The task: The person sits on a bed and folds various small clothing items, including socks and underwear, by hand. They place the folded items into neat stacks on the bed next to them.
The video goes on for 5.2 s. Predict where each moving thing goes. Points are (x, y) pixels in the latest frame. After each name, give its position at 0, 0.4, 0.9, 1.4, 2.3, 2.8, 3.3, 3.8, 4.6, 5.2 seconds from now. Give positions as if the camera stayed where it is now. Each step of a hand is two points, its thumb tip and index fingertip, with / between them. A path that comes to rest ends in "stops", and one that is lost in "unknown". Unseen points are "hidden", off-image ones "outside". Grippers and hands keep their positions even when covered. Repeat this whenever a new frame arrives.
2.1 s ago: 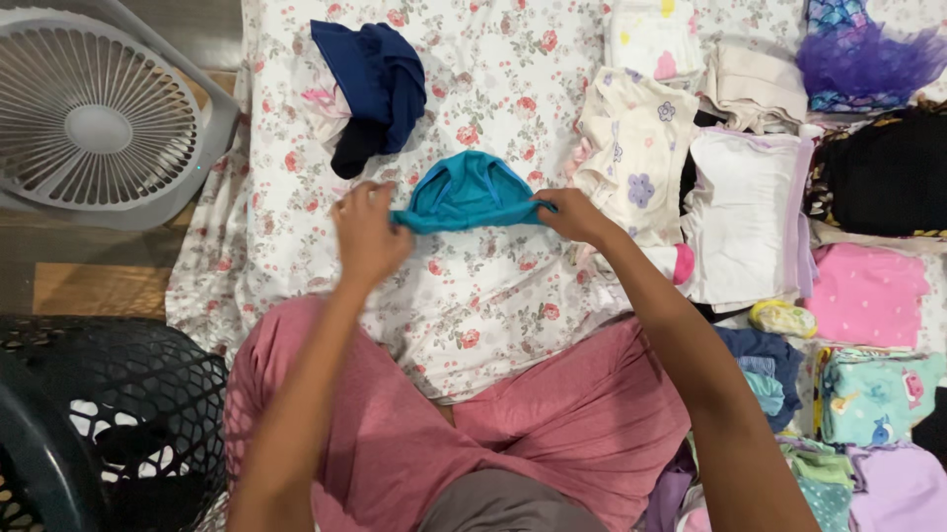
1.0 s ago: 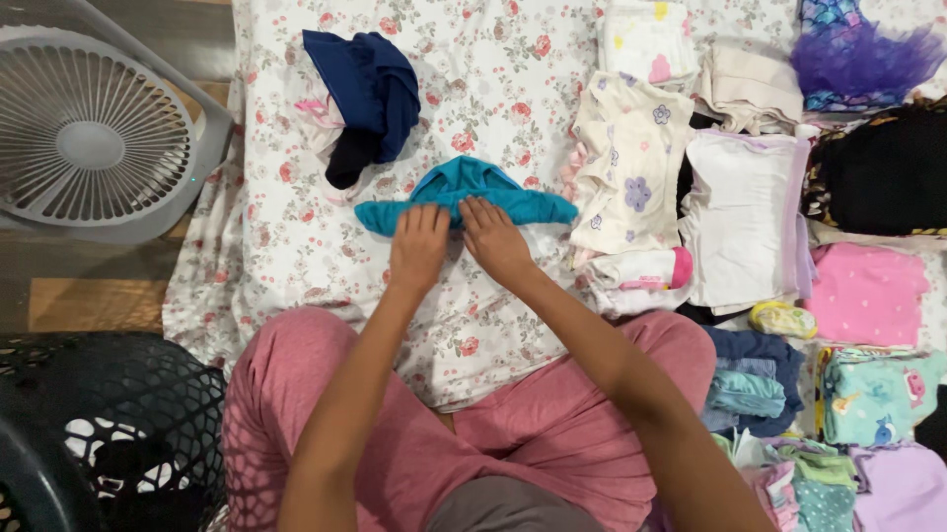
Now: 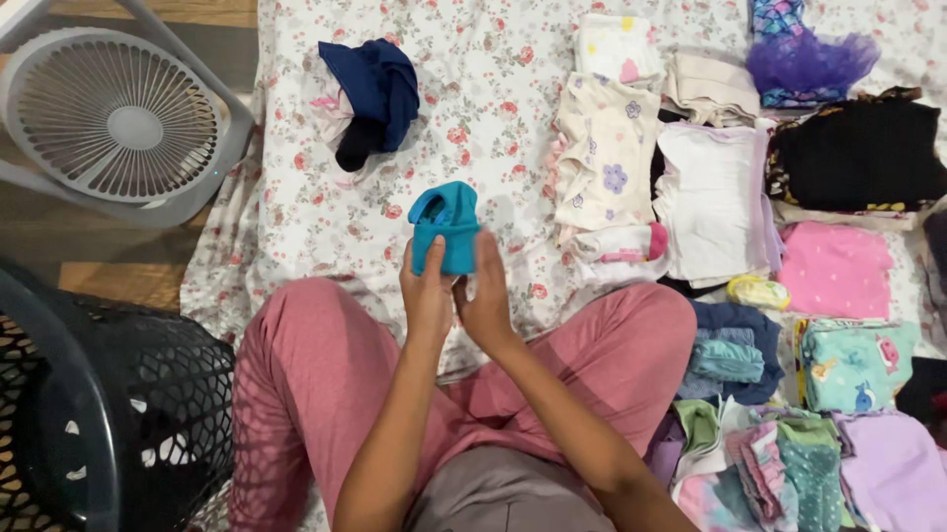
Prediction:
teal underwear: (444, 229) (476, 243) (496, 260) (499, 291) (476, 304) (478, 283) (483, 301) (494, 300) (481, 297) (561, 275)
left hand: (436, 239)/(439, 227) (452, 261)/(463, 251) (489, 288)/(464, 259) (471, 265)/(473, 274) (468, 298)/(475, 289) (448, 285)/(454, 280) (445, 281)/(465, 277) (467, 285)/(480, 291) (447, 281)/(458, 279) (478, 273)/(478, 263)
right hand: (466, 276)/(478, 236) (516, 261)/(512, 242) (551, 258)/(518, 246) (541, 268)/(505, 263) (482, 295)/(483, 272) (517, 282)/(517, 258) (531, 277)/(517, 277) (521, 278)/(509, 272) (519, 277)/(505, 275) (602, 247)/(579, 262)

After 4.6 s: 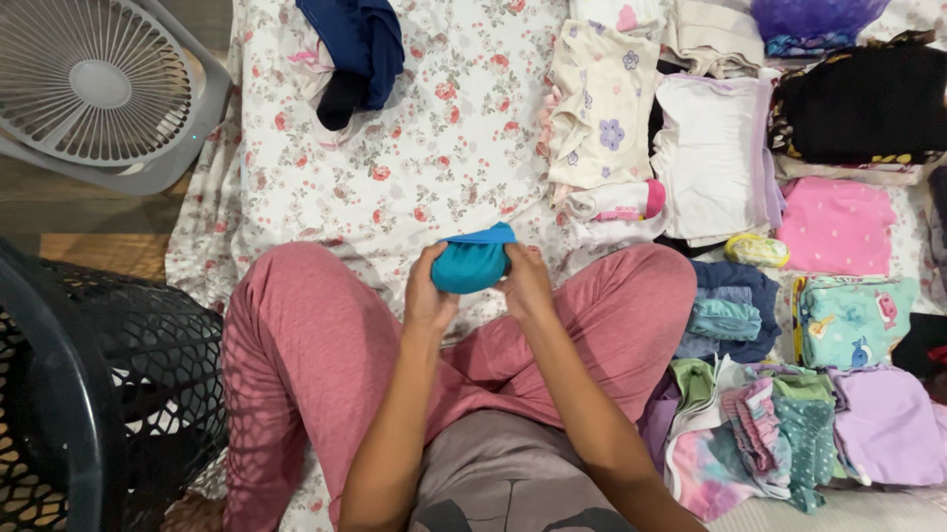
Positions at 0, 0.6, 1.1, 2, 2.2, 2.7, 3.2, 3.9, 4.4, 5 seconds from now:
teal underwear: (472, 260) (554, 236) (551, 246) (730, 297) (721, 286) (720, 264) (840, 289) outside outside outside
light blue rolled underwear: (724, 319) (724, 319) (724, 319) (724, 319) (742, 317) (765, 296) outside outside outside outside
left hand: (437, 244)/(448, 242) (466, 233)/(467, 223) (522, 217)/(535, 226) (708, 304)/(728, 286) (706, 321)/(716, 282) (701, 313)/(739, 269) (868, 321)/(862, 275) outside (900, 325)/(931, 306) (585, 197)/(590, 186)
right hand: (511, 238)/(497, 237) (595, 206)/(573, 222) (582, 246)/(590, 230) (740, 318)/(766, 298) (711, 330)/(744, 299) (766, 333)/(790, 312) outside outside outside (601, 185)/(594, 179)

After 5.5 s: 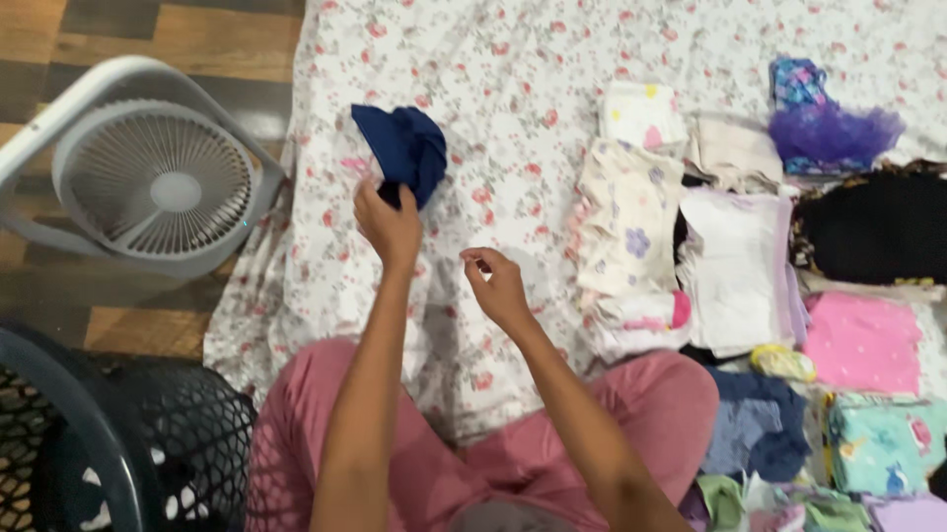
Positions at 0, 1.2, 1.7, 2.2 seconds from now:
navy blue shorts: (405, 151) (502, 295) (503, 213) (516, 358)
left hand: (411, 189)/(380, 172) (444, 291)/(434, 265) (398, 252)/(396, 239) (515, 391)/(534, 374)
right hand: (469, 261)/(465, 252) (569, 301)/(571, 282) (652, 228)/(650, 218) (560, 323)/(558, 332)

